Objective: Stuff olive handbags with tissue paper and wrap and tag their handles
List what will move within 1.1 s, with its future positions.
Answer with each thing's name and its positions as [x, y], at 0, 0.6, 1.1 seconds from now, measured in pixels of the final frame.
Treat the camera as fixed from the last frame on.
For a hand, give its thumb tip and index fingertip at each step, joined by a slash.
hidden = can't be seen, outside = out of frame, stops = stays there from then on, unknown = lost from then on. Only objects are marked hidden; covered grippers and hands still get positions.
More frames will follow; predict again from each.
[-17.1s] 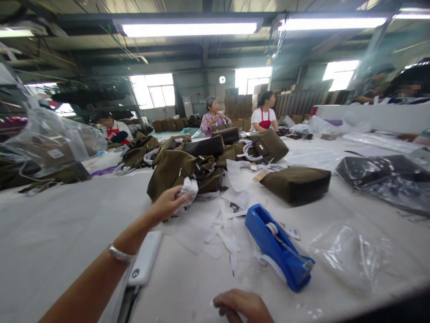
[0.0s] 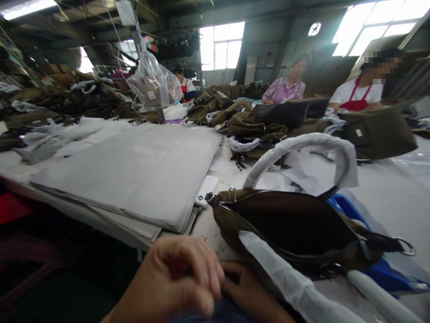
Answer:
white tissue paper sheet: [138, 170] [146, 164] [150, 163]
left hand: [207, 255]/[204, 260] [186, 195]/[173, 173] [179, 189]/[166, 173]
right hand: [210, 284]/[206, 277] [191, 204]/[187, 199] unknown

